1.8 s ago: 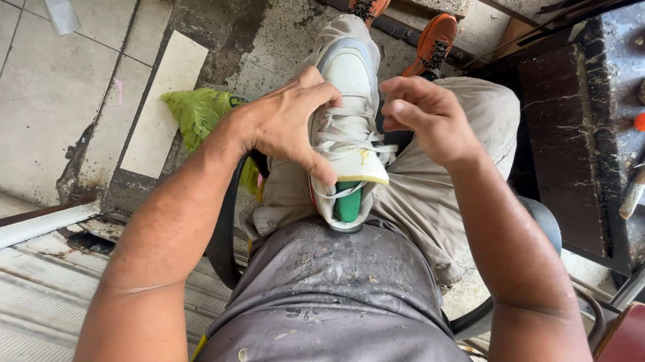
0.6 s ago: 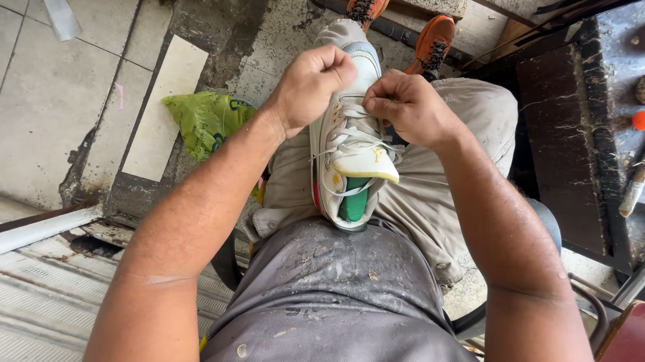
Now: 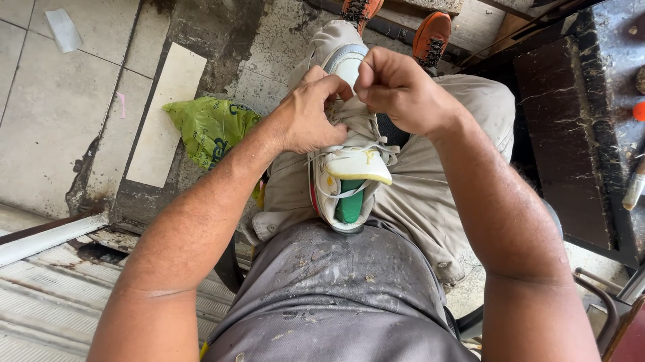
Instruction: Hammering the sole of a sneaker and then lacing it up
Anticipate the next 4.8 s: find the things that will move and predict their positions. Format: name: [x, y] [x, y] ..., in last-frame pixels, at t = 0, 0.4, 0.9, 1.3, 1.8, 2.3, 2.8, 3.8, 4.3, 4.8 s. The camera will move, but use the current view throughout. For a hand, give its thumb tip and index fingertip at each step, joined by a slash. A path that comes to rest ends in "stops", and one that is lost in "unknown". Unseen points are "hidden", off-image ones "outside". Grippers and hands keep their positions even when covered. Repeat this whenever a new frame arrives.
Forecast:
left hand: [341, 127]/[347, 103] [328, 138]/[342, 108] [347, 127]/[329, 120] [337, 129]/[338, 119] [326, 126]/[335, 116] [312, 118]/[324, 90] [314, 130]/[327, 131] [307, 121]/[310, 104] [311, 120]/[310, 103] [310, 135]/[316, 105]
right hand: [359, 97]/[368, 87] [360, 93]/[351, 94] [369, 119]/[372, 106] [368, 118]/[372, 105] [372, 118]/[367, 103] [380, 126]/[380, 96] [374, 133]/[367, 134] [382, 126]/[394, 112] [381, 127]/[391, 114] [385, 145]/[388, 124]

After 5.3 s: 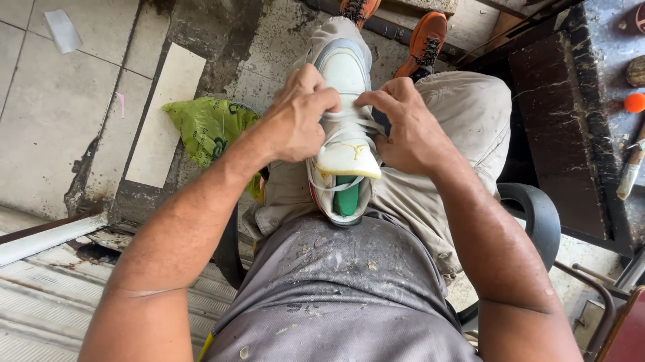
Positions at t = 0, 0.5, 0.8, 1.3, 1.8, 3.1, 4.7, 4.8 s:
white sneaker with yellow-lined tongue: [345, 131] [349, 134] [349, 131] [348, 134] [348, 130] [347, 131] [340, 119] [337, 117]
left hand: [311, 126]/[328, 113] [320, 131]/[334, 116] [333, 128]/[328, 120] [327, 126]/[334, 112] [318, 128]/[337, 104] [319, 121]/[327, 101] [361, 24]/[350, 21] unknown
right hand: [382, 140]/[358, 101] [369, 133]/[376, 125] [379, 131]/[368, 104] [372, 134]/[374, 124] [375, 130]/[368, 123] [375, 139]/[387, 130] [332, 194]/[373, 131] [332, 195]/[374, 135]

